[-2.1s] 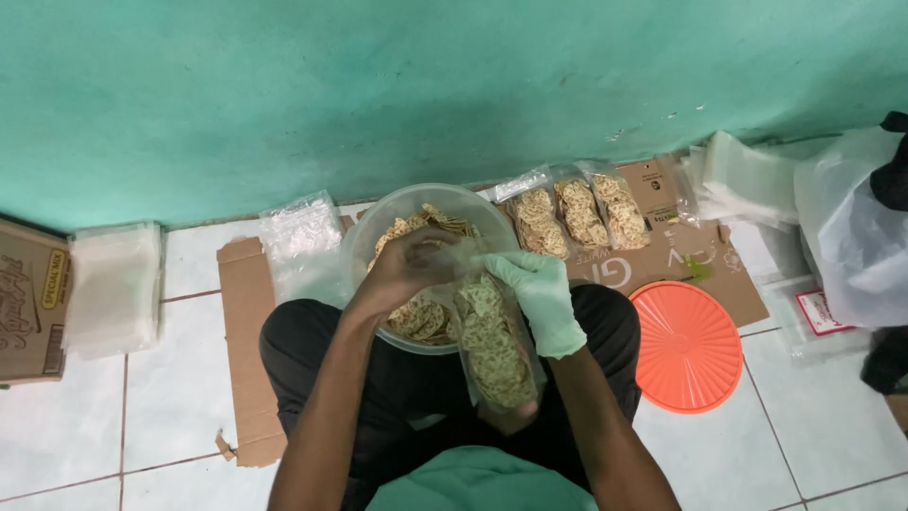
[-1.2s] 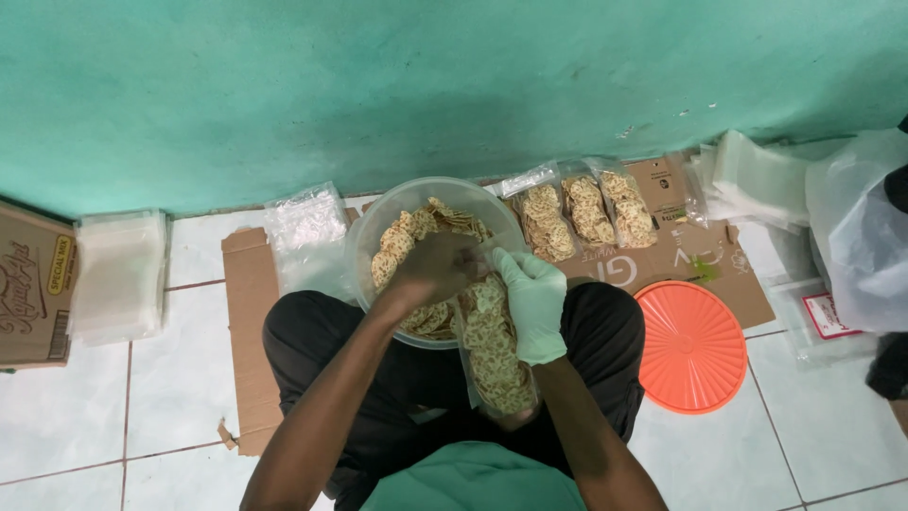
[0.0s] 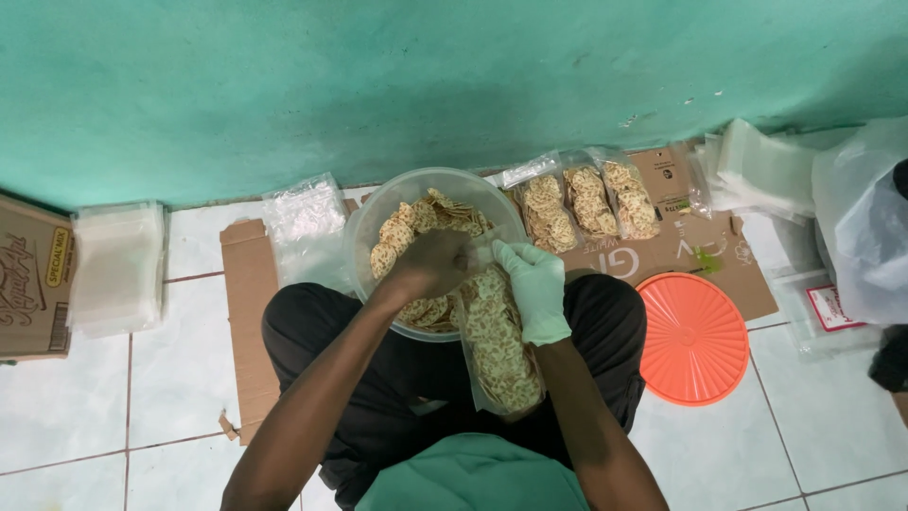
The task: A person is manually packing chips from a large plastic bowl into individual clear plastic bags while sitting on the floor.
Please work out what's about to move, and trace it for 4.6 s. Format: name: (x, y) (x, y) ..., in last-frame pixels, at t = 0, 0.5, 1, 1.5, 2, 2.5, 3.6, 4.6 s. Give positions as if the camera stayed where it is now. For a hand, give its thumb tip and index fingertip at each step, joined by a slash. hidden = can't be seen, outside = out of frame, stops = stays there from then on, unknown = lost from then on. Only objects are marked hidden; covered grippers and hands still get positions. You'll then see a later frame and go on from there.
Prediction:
clear plastic bag filled with chips: (497, 334) (497, 332) (499, 329) (497, 327) (491, 335) (491, 317) (491, 291) (554, 238)
left hand: (460, 258)/(460, 270) (446, 262)/(446, 275) (441, 278)/(446, 269) (437, 274)/(436, 271) (459, 263)/(464, 245) (465, 263)/(466, 261) (424, 230)/(423, 204) (560, 247)/(537, 207)
right hand: (494, 248)/(499, 250) (494, 246)/(498, 248) (495, 244)/(501, 244) (496, 238)/(500, 241) (484, 251)/(487, 252) (485, 256)/(485, 253) (498, 307)/(490, 286) (583, 273)/(590, 238)

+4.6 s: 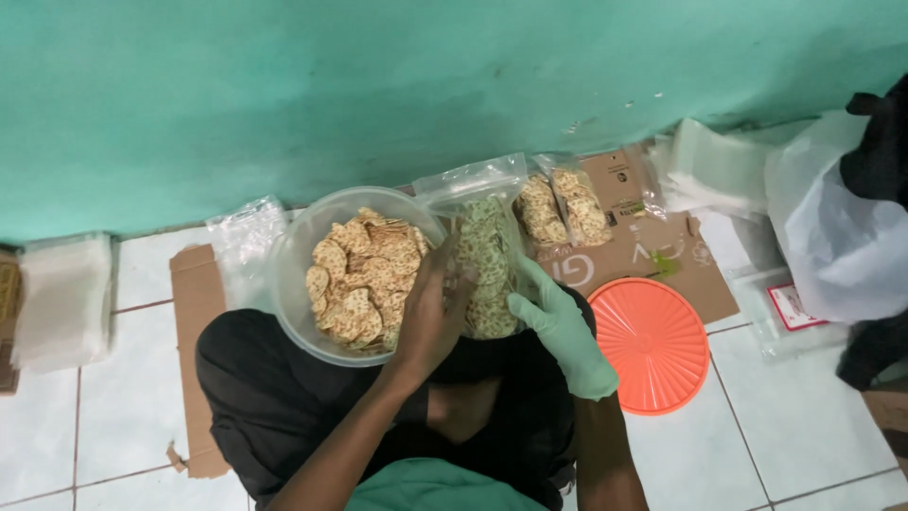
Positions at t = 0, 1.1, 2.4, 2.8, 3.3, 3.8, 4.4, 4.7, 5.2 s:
clear plastic bag filled with chips: (484, 255) (636, 184) (422, 185) stops
left hand: (474, 270)/(455, 227) (590, 237)/(558, 214) (568, 270)/(569, 240) (355, 281)/(346, 242) (220, 271)/(224, 241) (256, 262)/(255, 238) (265, 247)/(249, 224) (251, 239)/(233, 210) (259, 238)/(261, 243)
right hand: (500, 296)/(515, 256) (600, 251)/(618, 227) (576, 270)/(608, 239) (457, 282)/(473, 236) (307, 282)/(301, 227) (256, 245)/(238, 200) (281, 242)/(271, 222) (278, 244)/(265, 224) (297, 247)/(280, 223)

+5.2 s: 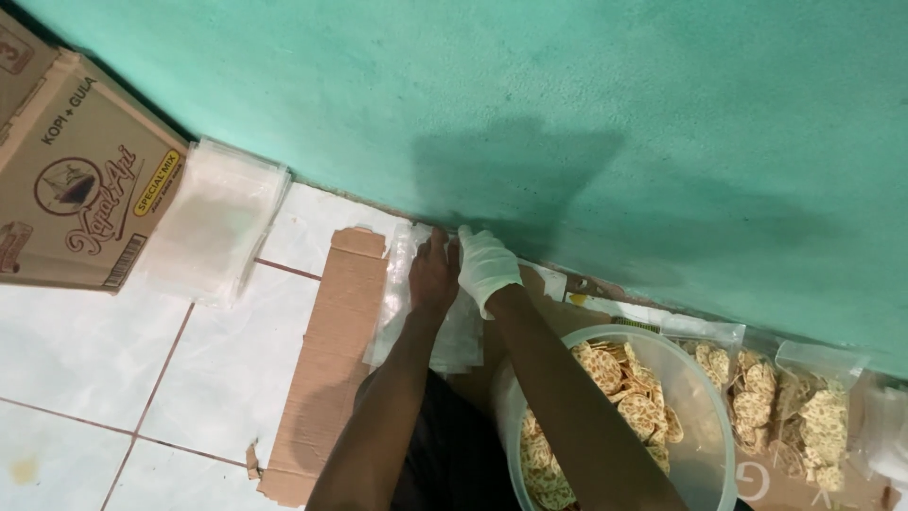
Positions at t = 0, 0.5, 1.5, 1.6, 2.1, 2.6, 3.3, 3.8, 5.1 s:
clear plastic zip bag: (426, 294) (434, 282) (535, 373) (531, 377) (492, 368) (492, 366) (495, 362) (492, 357) (531, 379)
left hand: (454, 243)/(447, 244) (469, 262)/(466, 251) (613, 416)/(646, 402) (626, 425)/(650, 417) (573, 436)/(594, 337) (576, 410)/(604, 360) (594, 384)/(583, 352) (591, 401)/(598, 376) (590, 449)/(632, 385)
right hand: (474, 262)/(464, 222) (493, 260)/(490, 253) (617, 373)/(616, 344) (611, 381)/(611, 350) (573, 378)/(577, 352) (560, 377)/(569, 364) (571, 368)/(573, 363) (569, 380)/(556, 344) (585, 418)/(565, 370)

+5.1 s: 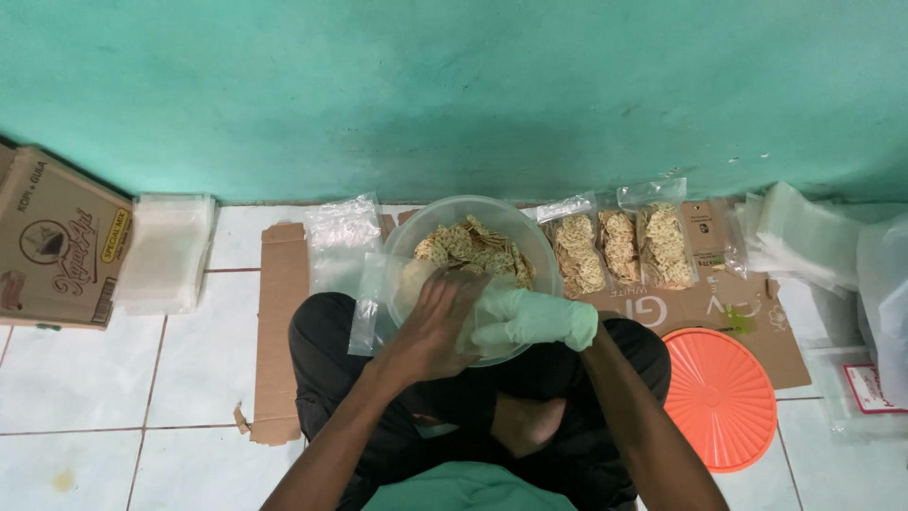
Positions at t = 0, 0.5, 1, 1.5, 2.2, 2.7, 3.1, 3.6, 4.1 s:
clear plastic zip bag: (423, 308) (421, 311) (428, 311) (480, 303) (492, 319) (488, 318) (481, 331) stops
left hand: (485, 348)/(487, 279) (442, 352)/(464, 281) (451, 345)/(483, 294) (406, 275)/(412, 228) (415, 259)/(423, 263) stops
right hand: (478, 327)/(461, 300) (470, 316)/(462, 279) (438, 310)/(439, 259) (437, 319)/(430, 254) (454, 329)/(433, 296) (450, 305)/(450, 269) (417, 306)/(429, 259) (431, 313)/(440, 267) (453, 323)/(457, 283)

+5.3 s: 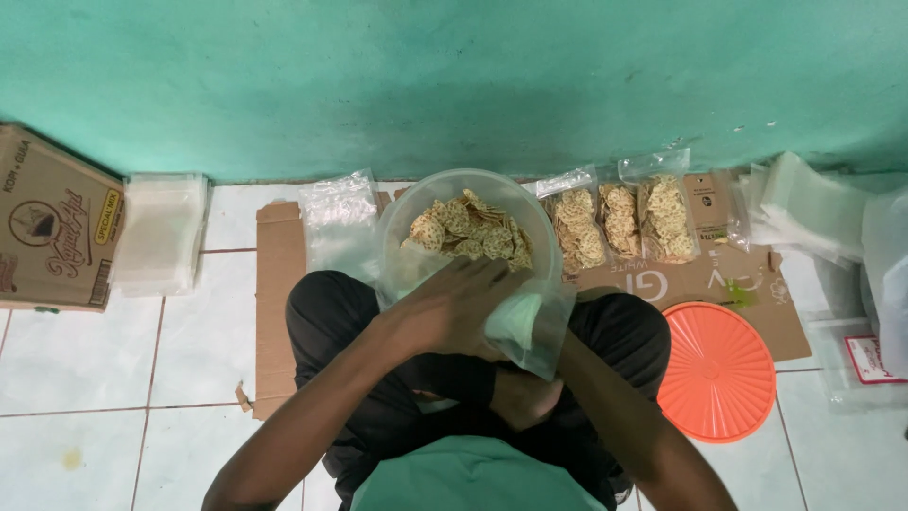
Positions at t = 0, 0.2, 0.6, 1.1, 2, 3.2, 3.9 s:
clear plastic zip bag: (480, 308) (446, 289) (389, 265) (379, 275) stops
left hand: (507, 359)/(527, 274) (488, 324)/(500, 247) (428, 297)/(384, 219) (419, 309)/(374, 237) (421, 308)/(373, 232) (420, 306)/(371, 235) (419, 300)/(374, 233)
right hand: (475, 288)/(468, 262) (479, 289)/(470, 265) (486, 253)/(481, 240) (454, 290)/(443, 274) (443, 240)/(446, 226) (470, 269)/(471, 263) (478, 241)/(468, 222)

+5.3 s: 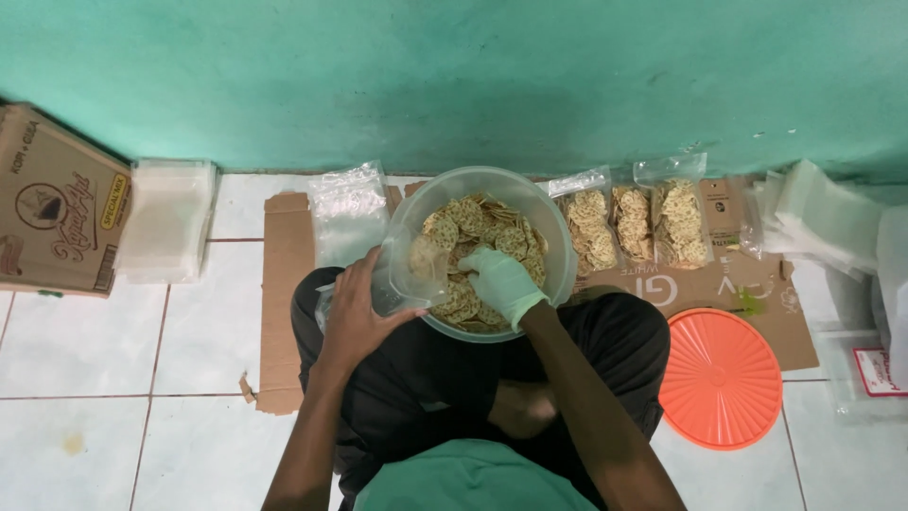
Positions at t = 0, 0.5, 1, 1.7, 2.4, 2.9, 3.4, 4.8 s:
right hand: (470, 274)/(460, 264) (476, 258)/(467, 229) (453, 254)/(451, 230) (490, 296)/(468, 275) (493, 263)/(487, 245) (497, 247)/(492, 224) (483, 253)/(480, 244) (460, 313)/(453, 285)

